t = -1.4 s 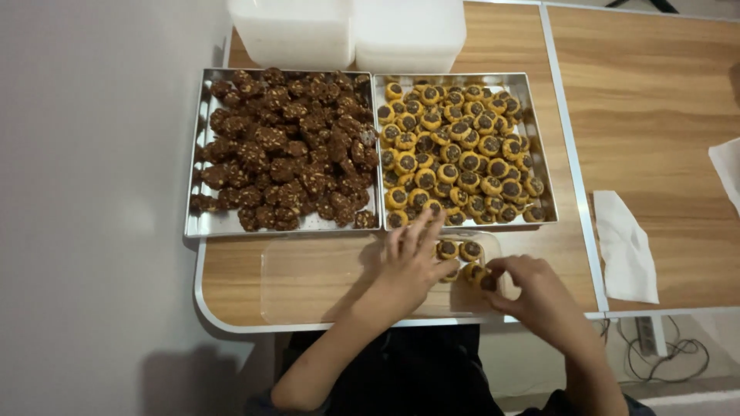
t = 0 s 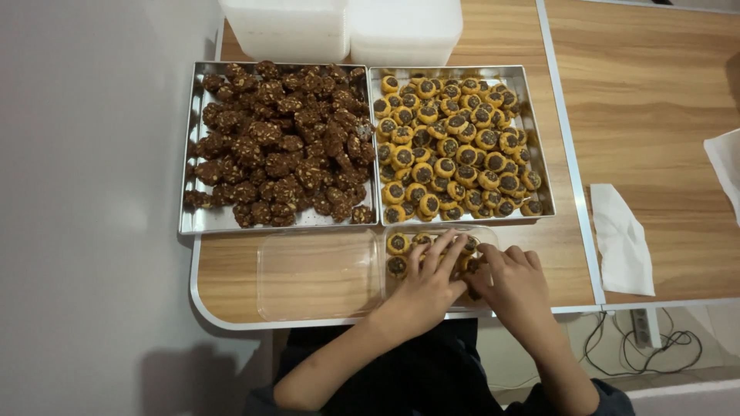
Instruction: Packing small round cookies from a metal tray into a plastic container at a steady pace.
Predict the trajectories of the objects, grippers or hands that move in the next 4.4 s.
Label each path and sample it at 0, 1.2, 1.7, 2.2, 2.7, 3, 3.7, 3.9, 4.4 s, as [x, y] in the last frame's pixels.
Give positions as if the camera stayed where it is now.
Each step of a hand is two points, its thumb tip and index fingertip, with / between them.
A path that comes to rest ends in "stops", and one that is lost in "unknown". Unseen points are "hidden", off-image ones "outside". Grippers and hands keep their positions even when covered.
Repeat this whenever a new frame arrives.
left hand: [462, 286]/[455, 290] [453, 267]/[452, 265] [450, 265]/[458, 261] [470, 265]/[464, 261] [450, 258]/[463, 257] [455, 259]/[467, 253] [457, 245]/[454, 250] [446, 250]/[458, 249] [444, 259]/[464, 258]
right hand: [477, 274]/[479, 251] [485, 260]/[485, 237] [479, 270]/[477, 246] [477, 289]/[480, 253] [486, 287]/[491, 245] [474, 290]/[478, 249] [488, 269]/[476, 235] [498, 271]/[484, 243] [495, 286]/[472, 254]

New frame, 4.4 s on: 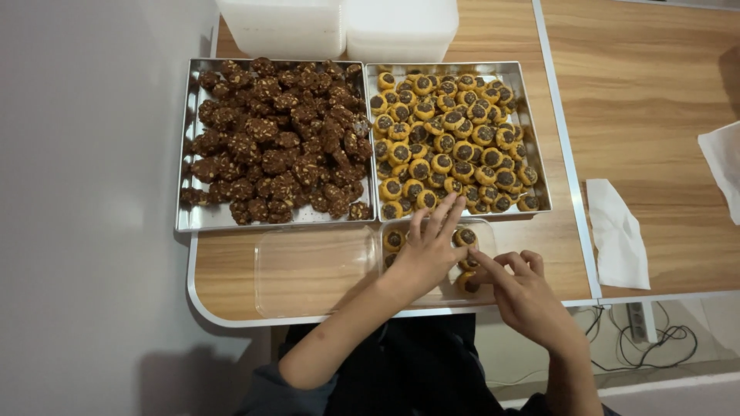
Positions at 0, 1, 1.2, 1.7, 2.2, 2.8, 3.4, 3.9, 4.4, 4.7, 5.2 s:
yellow cookie with chocolate center: hidden hidden hidden hidden hidden [508, 175] [506, 159] [491, 197] [447, 280] stops
left hand: [444, 254]/[464, 253] [423, 272]/[429, 281] [417, 268]/[432, 274] [420, 262]/[436, 263] [411, 258]/[428, 257] [350, 270]/[368, 254] [330, 273]/[349, 262] [332, 274]/[350, 265] [436, 293]/[434, 279] [430, 289]/[429, 282] [428, 289]/[431, 284]
right hand: [495, 281]/[472, 249] [507, 298]/[468, 263] [506, 292]/[470, 261] [508, 277]/[483, 238] [516, 266]/[503, 232] [500, 186]/[515, 157] [487, 159]/[500, 151] [494, 205]/[504, 198] [453, 286]/[454, 272] [454, 287]/[452, 274] [461, 290]/[454, 276]

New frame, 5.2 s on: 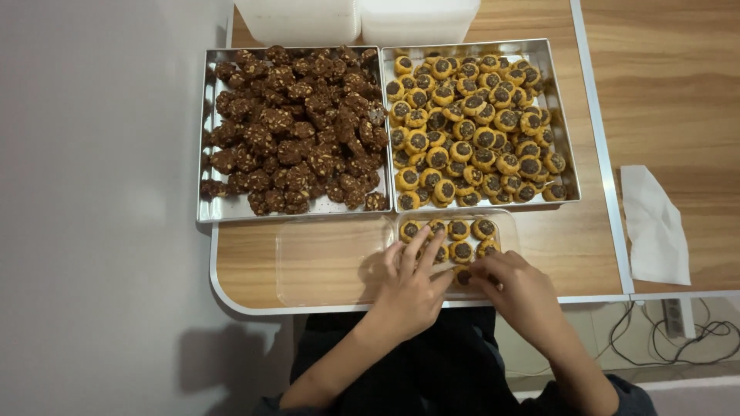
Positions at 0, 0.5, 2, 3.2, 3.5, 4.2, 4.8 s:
yellow cookie with chocolate center: hidden hidden [455, 235] [442, 280] stops
left hand: [442, 283]/[447, 277] [393, 259]/[396, 244] [418, 298]/[415, 247] [429, 289]/[444, 266] [428, 287]/[442, 269] [423, 284]/[442, 265] [420, 282]/[440, 268]
right hand: [478, 283]/[471, 269] [531, 224]/[529, 218] [458, 246]/[459, 250] [500, 282]/[517, 260] [506, 278]/[521, 256] [503, 277]/[504, 266] [489, 286]/[489, 283]

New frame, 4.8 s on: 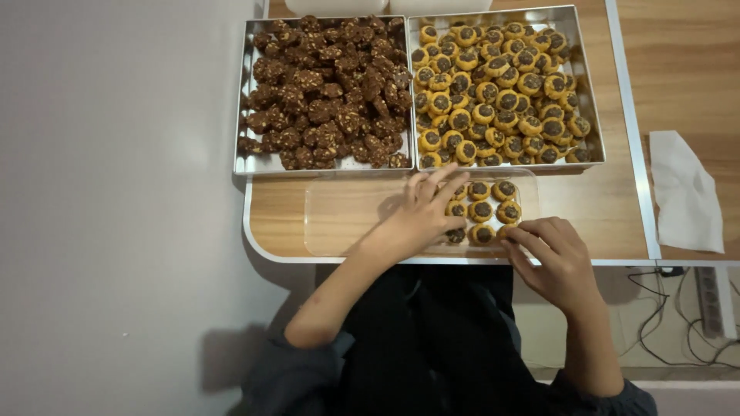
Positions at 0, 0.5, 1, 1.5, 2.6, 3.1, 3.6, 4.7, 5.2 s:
yellow cookie with chocolate center: hidden hidden hidden hidden [445, 100] [452, 213] [433, 234] stops
left hand: [437, 243]/[457, 227] [437, 240]/[435, 225] [445, 241]/[442, 226] [447, 241]/[446, 225] [377, 198]/[380, 189] [412, 226]/[417, 212] [424, 229]/[422, 217] [424, 221]/[428, 216] [419, 216]/[423, 220]
right hand: [504, 238]/[504, 234] [474, 253]/[479, 238] [468, 251]/[470, 233] [465, 255]/[468, 236] [435, 116]/[443, 90] [453, 233]/[442, 203] [441, 242]/[427, 230] [448, 236]/[445, 224] [454, 228]/[443, 224]

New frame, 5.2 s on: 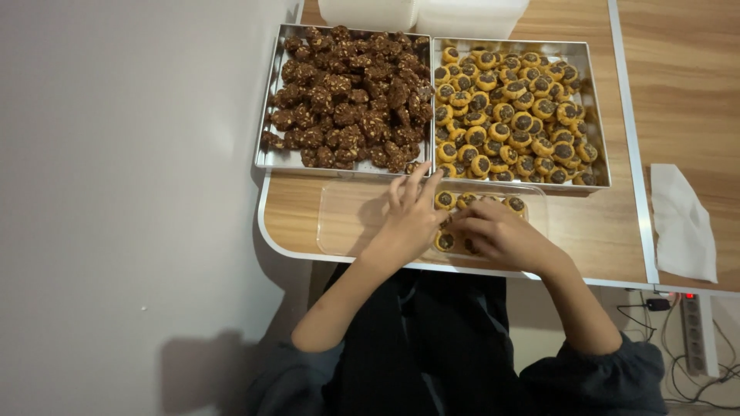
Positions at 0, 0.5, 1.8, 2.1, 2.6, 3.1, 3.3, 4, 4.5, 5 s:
left hand: [433, 221]/[436, 226] [458, 235]/[453, 240] [463, 232]/[465, 234] [462, 231]/[466, 232] [475, 235]/[484, 232] [475, 227]/[483, 218] [474, 223]/[483, 207] [473, 224]/[483, 208] [472, 227]/[482, 220] [476, 241]/[481, 238]
right hand: [466, 237]/[456, 232] [492, 231]/[478, 227] [520, 234]/[501, 233] [533, 232]/[517, 223] [555, 245]/[523, 233] [542, 232]/[528, 214] [515, 224]/[521, 207] [506, 228]/[515, 210] [506, 246]/[528, 221] [489, 271]/[516, 229]

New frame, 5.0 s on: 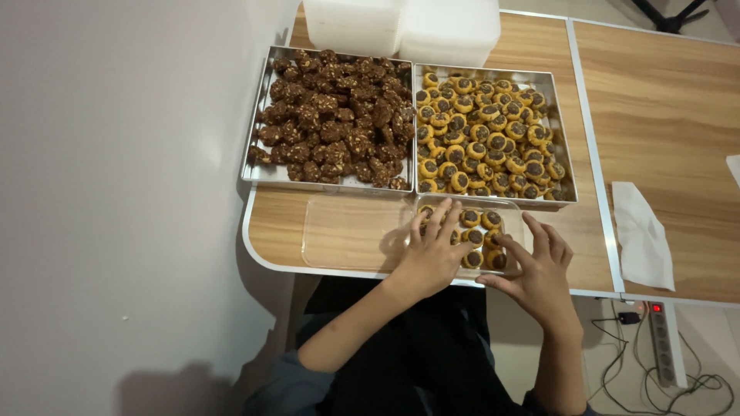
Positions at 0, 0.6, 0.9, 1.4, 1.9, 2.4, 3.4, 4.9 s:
left hand: [461, 252]/[466, 249] [459, 262]/[462, 267] [454, 258]/[471, 254] [465, 251]/[471, 243] [442, 243]/[446, 238] [436, 244]/[443, 240] [428, 244]/[426, 247] [376, 231]/[383, 212]
right hand: [474, 281]/[497, 241] [487, 294]/[500, 258] [488, 290]/[503, 252] [479, 281]/[502, 242] [465, 286]/[483, 238] [464, 288]/[481, 238] [448, 302]/[461, 256] [486, 161]/[502, 144]

